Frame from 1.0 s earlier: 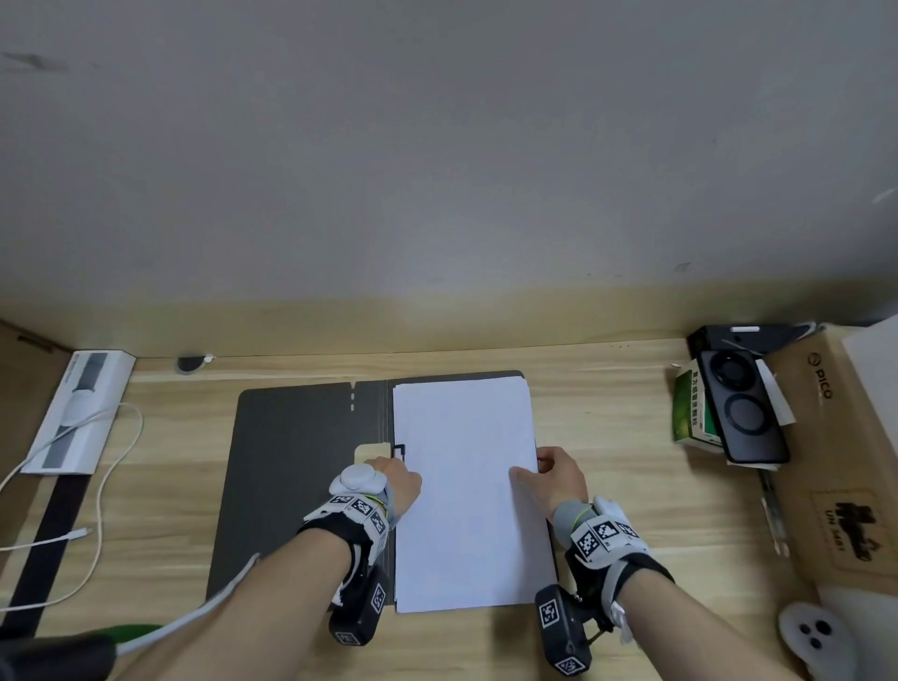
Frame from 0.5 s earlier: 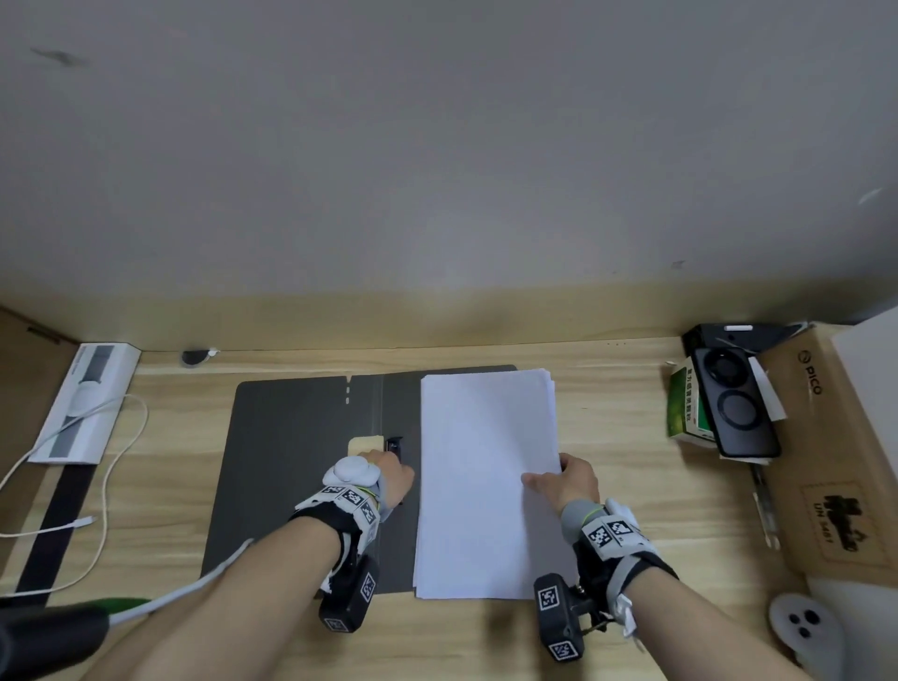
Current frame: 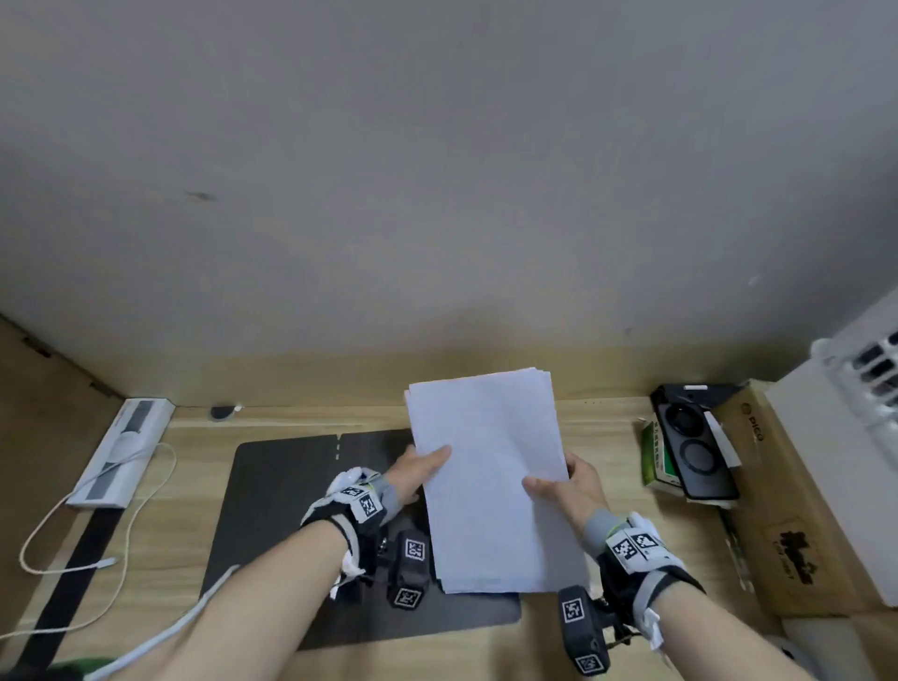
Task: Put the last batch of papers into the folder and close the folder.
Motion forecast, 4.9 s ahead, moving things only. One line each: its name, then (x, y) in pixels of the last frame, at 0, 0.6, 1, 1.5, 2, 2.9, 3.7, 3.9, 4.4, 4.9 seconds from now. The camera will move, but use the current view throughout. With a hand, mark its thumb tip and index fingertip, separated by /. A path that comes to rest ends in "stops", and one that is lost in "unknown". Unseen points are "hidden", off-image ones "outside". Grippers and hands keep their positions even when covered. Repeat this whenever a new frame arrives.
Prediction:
stack of white papers: (492, 480) (483, 473) (486, 452) (483, 437) (483, 444) (455, 520) (438, 514) (437, 513) (439, 514) (497, 514)
left hand: (459, 445)/(437, 451) (431, 472)/(424, 455) (431, 458)/(431, 442) (438, 451)/(433, 445) (436, 466)/(435, 460) (392, 508)/(368, 527) (376, 514)/(366, 512) (376, 514)/(369, 512) (385, 519)/(378, 519) (421, 515)/(415, 519)
right hand: (528, 488)/(534, 467) (508, 483)/(518, 468) (509, 463)/(518, 456) (507, 452)/(513, 452) (503, 460)/(511, 461) (482, 522)/(491, 528) (467, 521)/(476, 525) (465, 516)/(473, 519) (461, 514)/(483, 521) (538, 540)/(543, 532)

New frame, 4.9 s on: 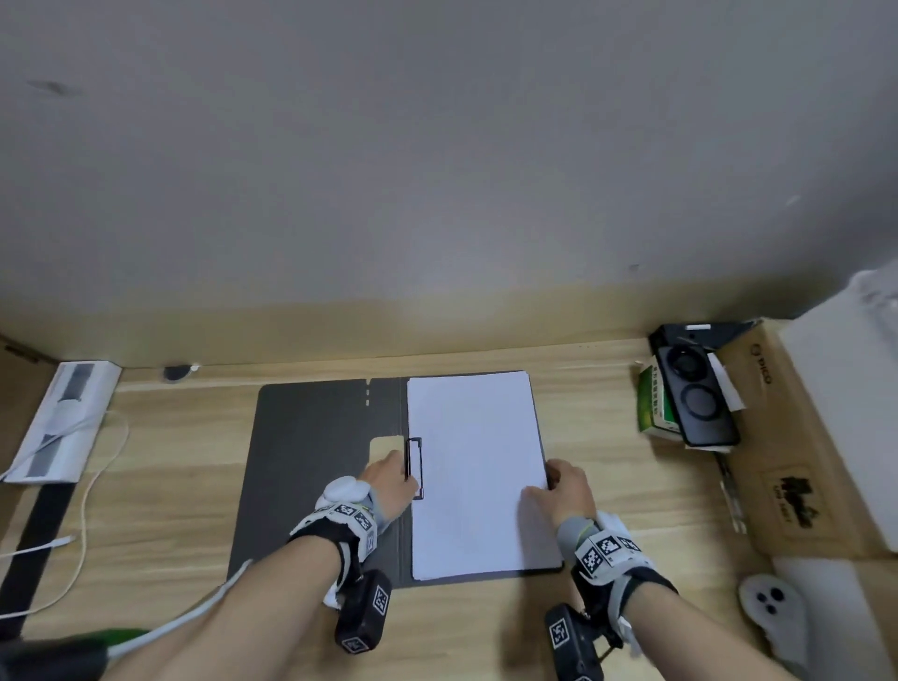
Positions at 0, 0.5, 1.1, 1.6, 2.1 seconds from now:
dark grey clip folder: (393, 479) (393, 479) (414, 475) (421, 486) (511, 478)
left hand: (406, 474)/(399, 477) (308, 537)/(255, 509) (306, 507)/(265, 519) (390, 409)/(388, 441) (459, 476)/(451, 486)
right hand: (530, 493)/(535, 483) (474, 516)/(464, 495) (484, 517)/(501, 505) (487, 482)/(491, 486) (585, 459)/(595, 453)

